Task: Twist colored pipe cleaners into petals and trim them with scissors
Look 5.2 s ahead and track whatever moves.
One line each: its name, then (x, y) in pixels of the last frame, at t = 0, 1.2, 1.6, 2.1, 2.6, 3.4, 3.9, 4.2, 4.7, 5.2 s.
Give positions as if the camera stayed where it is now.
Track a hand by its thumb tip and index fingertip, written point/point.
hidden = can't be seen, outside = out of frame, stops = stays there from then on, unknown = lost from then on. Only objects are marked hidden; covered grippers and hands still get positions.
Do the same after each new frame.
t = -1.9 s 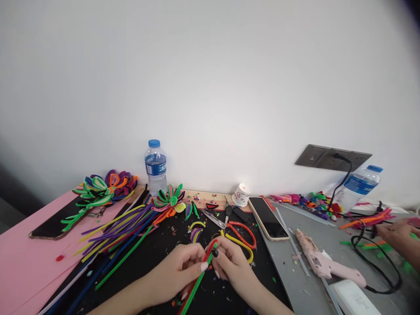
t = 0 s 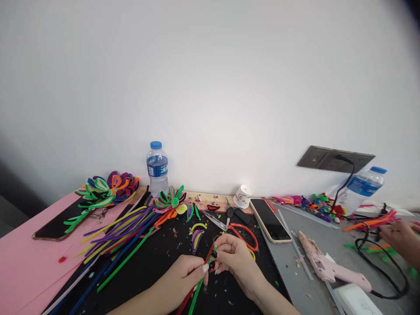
red and yellow handled scissors: (227, 228) (228, 230) (228, 229) (222, 240) (220, 244) (220, 244) (219, 251) (220, 253) (225, 244) (220, 246)
red pipe cleaner: (196, 282) (173, 289) (172, 289) (167, 298) (166, 302) (165, 303) (165, 303) (165, 301) (164, 296) (164, 300)
green pipe cleaner: (199, 283) (179, 288) (176, 288) (174, 292) (172, 296) (172, 296) (171, 296) (172, 292) (171, 289) (169, 295)
left hand: (210, 263)/(206, 289) (199, 239)/(199, 251) (195, 238)/(194, 251) (193, 238)/(194, 251) (193, 239)/(195, 249) (192, 239)/(195, 250) (192, 240)/(196, 249) (192, 241)/(197, 250) (189, 236)/(194, 246) (190, 239)/(195, 248)
right hand: (213, 254)/(216, 248) (242, 247)/(239, 236) (236, 240)/(241, 241) (222, 258)/(227, 242) (225, 257)/(227, 246) (224, 258)/(228, 251) (222, 265)/(233, 264) (224, 268)/(235, 266) (225, 262)/(231, 251) (224, 260)/(227, 249)

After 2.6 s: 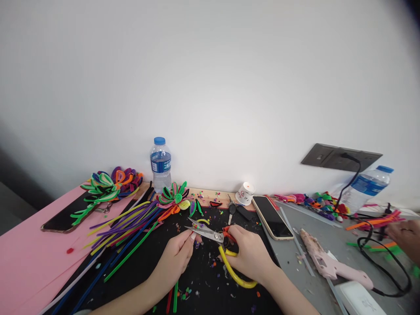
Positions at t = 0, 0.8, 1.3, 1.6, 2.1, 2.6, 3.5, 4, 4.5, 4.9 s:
red and yellow handled scissors: (223, 239) (223, 240) (222, 246) (223, 247) (228, 240) (223, 241) stops
left hand: (196, 234)/(198, 244) (196, 234)/(198, 245) (196, 235)/(199, 243) (195, 236)/(200, 245) (192, 231)/(197, 241) (194, 234)/(198, 242) (193, 236)/(182, 252) stops
right hand: (227, 252)/(230, 242) (226, 253)/(230, 246) (225, 260)/(236, 259) (227, 262)/(238, 261) (228, 256)/(234, 247) (227, 255)/(230, 245) (230, 250)/(229, 240) (229, 251)/(229, 243) (231, 253)/(231, 245) (230, 255)/(234, 256)

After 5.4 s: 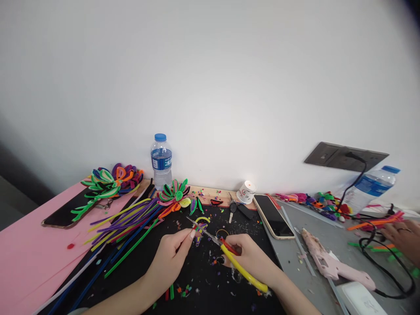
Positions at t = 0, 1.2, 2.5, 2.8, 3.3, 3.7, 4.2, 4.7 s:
red and yellow handled scissors: (222, 246) (235, 223) stops
red pipe cleaner: (167, 294) (167, 292) (218, 273) (222, 264) (219, 265) (220, 268) (221, 268) (221, 274)
green pipe cleaner: (172, 290) (173, 286) (223, 276) (226, 268) (236, 271) stops
left hand: (194, 235)/(193, 249) (197, 232)/(204, 236) (229, 255)/(236, 281) (229, 258)/(234, 276) (227, 258)/(229, 275) (229, 262)/(229, 282) (229, 264)/(229, 284) (233, 271)/(228, 294)
right hand: (225, 261)/(236, 260) (239, 233)/(242, 227) (223, 241)/(220, 251) (230, 229)/(228, 243) (231, 233)/(230, 232) (222, 241)/(229, 249) (219, 249)/(226, 252) (226, 237)/(236, 249)

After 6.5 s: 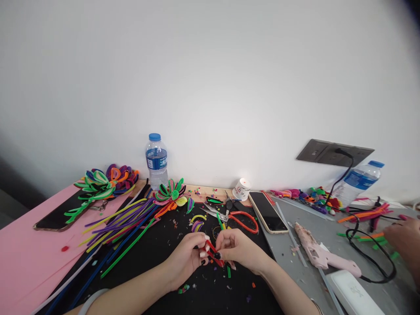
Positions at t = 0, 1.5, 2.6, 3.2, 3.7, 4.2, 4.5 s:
red pipe cleaner: (214, 252) (216, 261) (214, 246) (214, 245) (214, 245) (212, 245) (209, 239)
left hand: (209, 239)/(203, 246) (212, 251)/(206, 259) (204, 236)/(197, 247) (205, 235)/(198, 247) (205, 237)/(199, 247) (207, 231)/(206, 246) (213, 238)/(212, 239)
right hand: (218, 255)/(219, 252) (217, 260)/(223, 259) (218, 264)/(219, 249) (216, 258)/(223, 255) (227, 231)/(226, 244) (217, 243)/(222, 254) (216, 243)/(219, 249)

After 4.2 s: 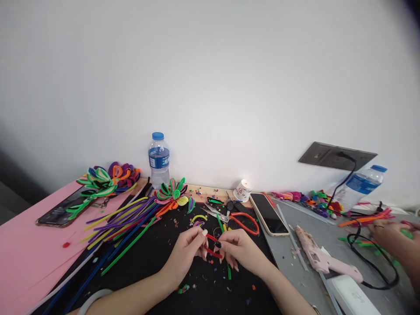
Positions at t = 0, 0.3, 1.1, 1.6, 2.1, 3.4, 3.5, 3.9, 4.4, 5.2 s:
red pipe cleaner: (213, 246) (210, 240) (211, 228) (217, 233) (215, 235) (216, 234) (218, 239) (224, 249) (221, 243) (212, 247)
green pipe cleaner: (229, 269) (229, 269) (229, 269) (229, 269) (229, 269) (229, 269) (229, 269) (229, 269) (229, 269) (227, 246)
left hand: (208, 232)/(207, 247) (214, 239)/(213, 239) (219, 247)/(213, 246) (212, 234)/(219, 250) (220, 248)/(216, 266) (218, 247)/(210, 264) (219, 251)/(212, 268) (223, 261)/(218, 284) (220, 251)/(215, 269) (220, 249)/(222, 256)
right hand: (218, 244)/(222, 254) (217, 244)/(220, 250) (218, 240)/(223, 243) (220, 239)/(226, 242) (221, 238)/(225, 245) (228, 232)/(220, 227) (225, 238)/(217, 233) (222, 254)/(222, 252) (223, 240)/(218, 241) (225, 229)/(224, 235)

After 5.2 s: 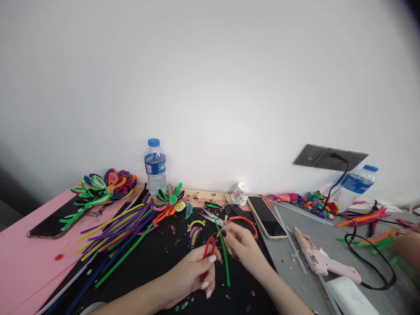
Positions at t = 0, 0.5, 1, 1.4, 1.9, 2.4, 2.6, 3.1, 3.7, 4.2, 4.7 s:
red pipe cleaner: (209, 254) (197, 232) (191, 231) (190, 234) (195, 253) (194, 266) hidden hidden hidden hidden hidden
green pipe cleaner: (224, 252) (217, 235) (211, 240) (215, 222) (207, 232) (204, 237) (204, 238) (210, 243) (215, 246) (217, 245) (219, 240)
left hand: (217, 255)/(220, 262) (201, 229)/(204, 236) (191, 220)/(198, 234) (191, 221)/(198, 230) (200, 226)/(206, 221) (205, 236)/(214, 233) (205, 237)/(214, 238) (207, 239)/(212, 247) (217, 254)/(228, 279) (214, 253)/(217, 264) (208, 246)/(214, 248)
right hand: (222, 235)/(222, 240) (229, 246)/(225, 244) (227, 246)/(222, 245) (229, 234)/(222, 232) (224, 239)/(216, 238) (219, 245)/(218, 249) (219, 245)/(219, 252) (222, 235)/(224, 239) (215, 248)/(216, 247) (227, 231)/(231, 242) (230, 229)/(235, 242)

